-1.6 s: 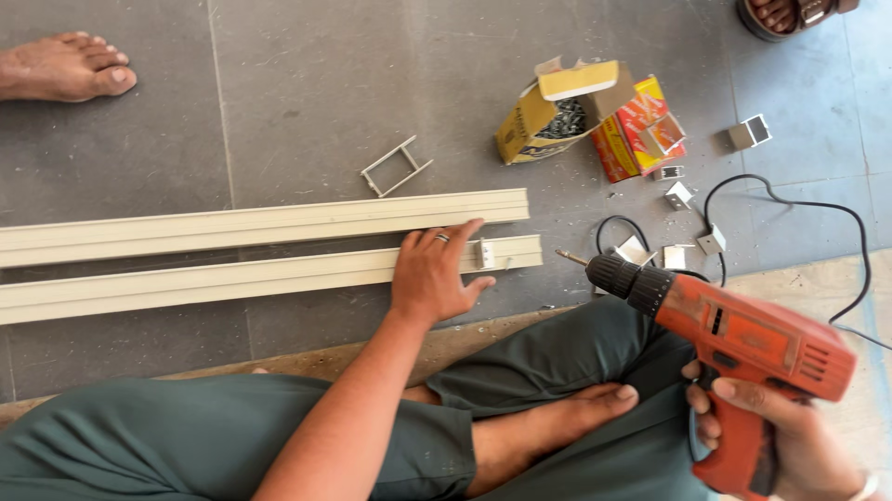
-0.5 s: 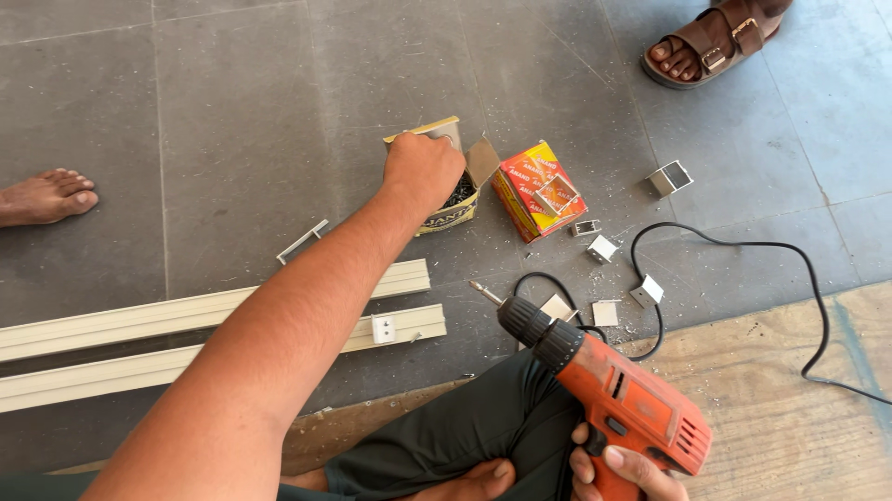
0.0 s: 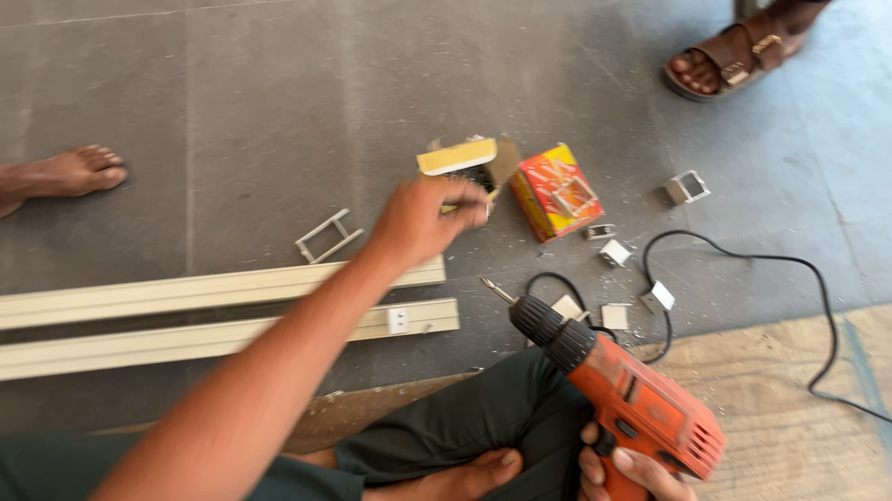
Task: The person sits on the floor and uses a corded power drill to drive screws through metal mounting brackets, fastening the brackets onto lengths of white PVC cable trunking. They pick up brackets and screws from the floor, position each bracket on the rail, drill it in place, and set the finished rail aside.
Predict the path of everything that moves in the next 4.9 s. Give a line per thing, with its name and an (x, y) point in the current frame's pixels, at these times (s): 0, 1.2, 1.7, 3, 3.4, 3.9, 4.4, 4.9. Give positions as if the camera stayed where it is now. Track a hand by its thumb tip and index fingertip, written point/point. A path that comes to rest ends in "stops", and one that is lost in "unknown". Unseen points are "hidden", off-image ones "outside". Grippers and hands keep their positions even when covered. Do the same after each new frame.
orange corded power drill: (630, 397) (599, 462) (587, 448) (479, 361) (449, 343) (452, 335) (461, 356) (488, 353)
small metal screw: (489, 206) (390, 400) (415, 360) (390, 331) (359, 334) (366, 327) (372, 329) hidden
left hand: (490, 215)/(493, 195) (374, 397)/(394, 392) (412, 361)/(419, 368) (396, 349)/(410, 338) (389, 346)/(379, 301) (387, 345)/(379, 305) (384, 345)/(378, 307) (392, 341)/(386, 308)
right hand: (617, 455)/(592, 426) (597, 457)/(618, 413) (589, 471)/(605, 431) (479, 419)/(505, 387) (455, 398)/(485, 379) (458, 387)/(485, 367) (476, 413)/(495, 385) (499, 402)/(518, 384)

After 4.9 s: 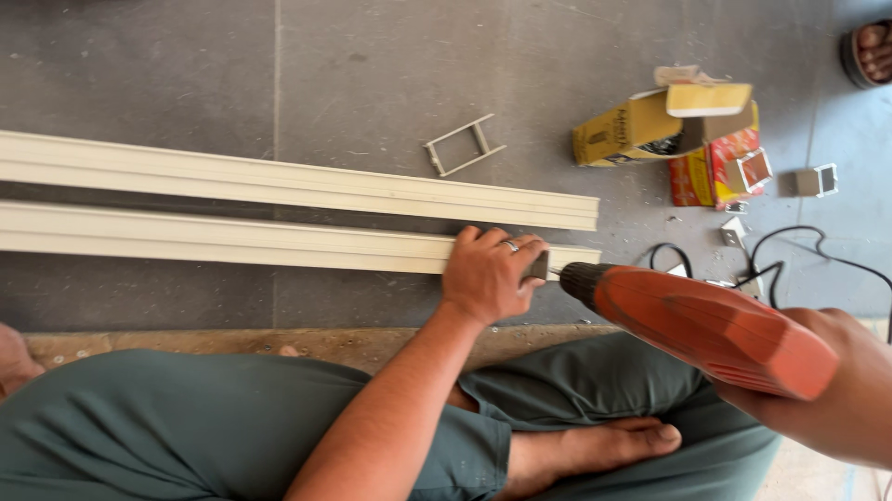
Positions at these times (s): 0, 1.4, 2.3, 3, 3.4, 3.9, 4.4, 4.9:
orange corded power drill: (697, 328) (700, 335) (704, 340) (694, 341) (690, 336) (687, 339) (707, 343) (710, 345)
right hand: (719, 384)/(734, 368) (733, 377)/(707, 317) (742, 374)/(727, 318) (738, 362)/(719, 305) (740, 341)/(729, 304) (734, 354)/(724, 306) (749, 347)/(732, 299) (748, 331)/(730, 292)

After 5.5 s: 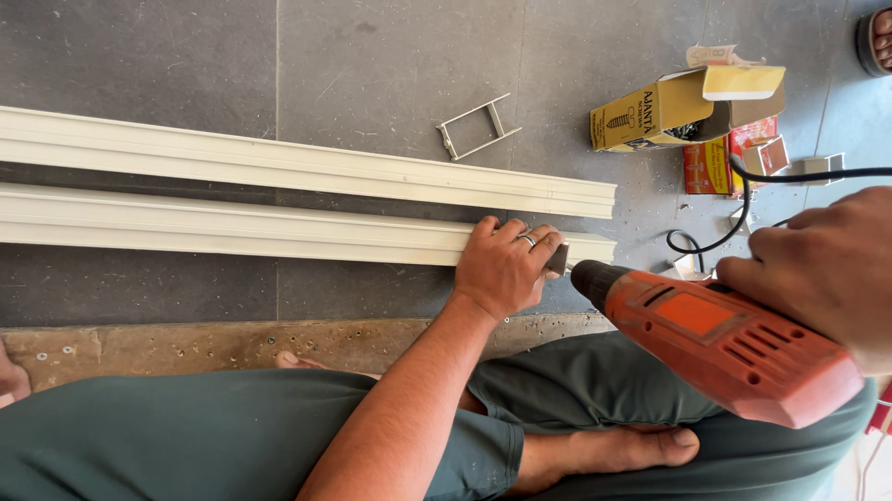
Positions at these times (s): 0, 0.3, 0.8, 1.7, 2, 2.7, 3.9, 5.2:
orange corded power drill: (718, 338) (711, 335) (766, 334) (706, 359) (701, 358) (701, 385) (702, 393) (764, 347)
left hand: (556, 274)/(559, 232) (559, 273)/(561, 227) (546, 282)/(556, 234) (557, 277)/(559, 238) (562, 276)/(560, 237) (564, 282)/(568, 241) (573, 285)/(578, 243) (559, 287)/(571, 219)
right hand: (773, 330)/(740, 287) (776, 326)/(737, 281) (768, 388)/(793, 368) (699, 417)/(712, 400) (718, 420)/(719, 387) (759, 399)/(753, 341) (784, 374)/(749, 310) (792, 405)/(794, 343)

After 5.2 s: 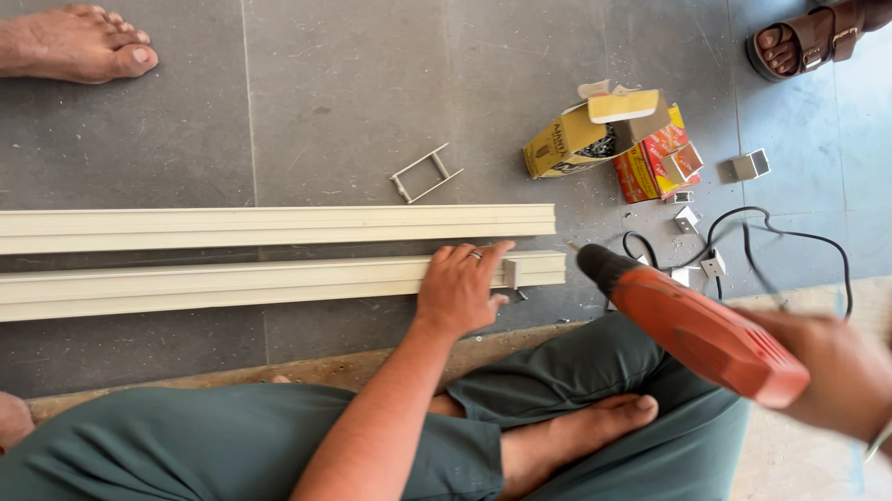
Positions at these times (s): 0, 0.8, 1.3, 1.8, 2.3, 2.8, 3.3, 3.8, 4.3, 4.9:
orange corded power drill: (693, 327) (708, 344) (685, 363) (713, 348) (731, 310) (699, 310) (678, 311) (648, 301) (583, 284) (745, 425)
left hand: (507, 301)/(504, 239) (505, 293)/(492, 240) (505, 292)/(493, 237) (508, 287)/(498, 231) (511, 290)/(503, 251) (514, 287)/(505, 249) (513, 289)/(504, 250) (505, 290)/(507, 247) (508, 285)/(507, 244) (492, 287)/(507, 236)
right hand: (727, 376)/(716, 318) (610, 385)/(588, 376) (586, 385)/(563, 373) (597, 374)/(574, 362) (641, 360)/(652, 340) (644, 356)/(655, 343) (646, 360)/(656, 341) (677, 327)/(675, 304) (678, 301)/(671, 274) (724, 440)/(741, 391)

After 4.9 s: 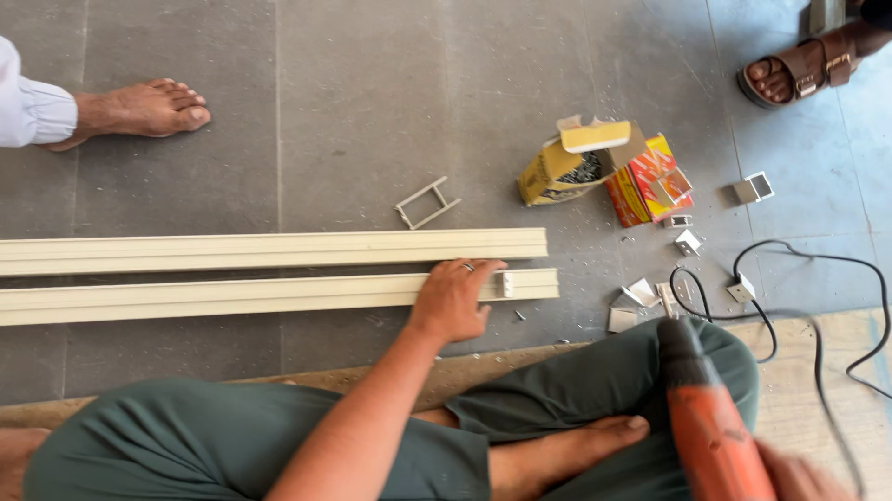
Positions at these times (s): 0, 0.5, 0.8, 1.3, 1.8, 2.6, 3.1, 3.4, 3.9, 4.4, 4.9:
orange corded power drill: (711, 431) (710, 441) (696, 465) stops
ladder-shaped aluminium profile piece: (426, 205) (426, 205) (423, 203) (493, 269) (514, 285) (517, 285) (519, 287) (519, 287) (516, 285) (511, 292) (509, 293)
left hand: (489, 308)/(501, 259) (418, 233)/(399, 194) (433, 225)/(400, 183) (490, 294)/(491, 250) (500, 311)/(495, 256) (500, 308)/(494, 269) (500, 309)/(495, 270) (499, 308)/(494, 268) (498, 308)/(491, 267) (494, 312)/(489, 273) (491, 314)/(489, 276)
right hand: (739, 473)/(754, 420) (723, 452)/(725, 425) (727, 452)/(711, 413) (613, 323)/(627, 267) (590, 331)/(594, 289) (588, 317)/(594, 285) (679, 282)/(682, 269) (705, 277)/(702, 261) (695, 277)/(688, 261) (771, 396)/(713, 394) (771, 400)/(725, 405)

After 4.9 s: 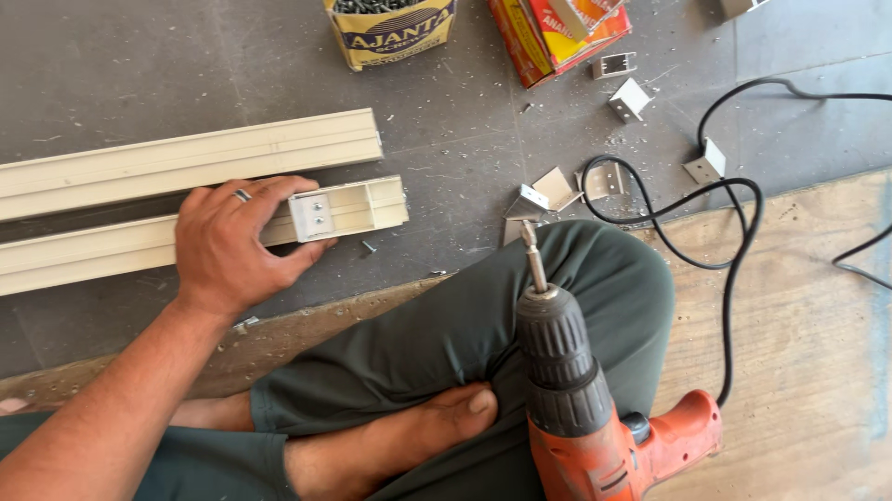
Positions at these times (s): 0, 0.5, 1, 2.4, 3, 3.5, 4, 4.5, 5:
orange corded power drill: (592, 448) (592, 448) (592, 448) (592, 448) (592, 448) (592, 448) (592, 448) (605, 383) (638, 365)
ladder-shaped aluminium profile piece: (344, 210) (347, 209) (355, 206) (350, 193) (363, 199) (357, 202) (360, 197) (315, 167) (189, 69)
left hand: (326, 241)/(307, 189) (328, 244)/(310, 189) (330, 242)/(311, 185) (334, 228)/(303, 171) (338, 232)/(318, 176) (336, 236)/(313, 180) (340, 231)/(317, 175) (318, 209)/(274, 145) (215, 119)/(135, 63)
right hand: outside outside (406, 484)/(441, 471) (378, 320)/(404, 301) (353, 357)/(368, 320) (318, 423)/(333, 365) (622, 346)/(627, 304) (645, 391)/(655, 353) (645, 365)/(674, 326)

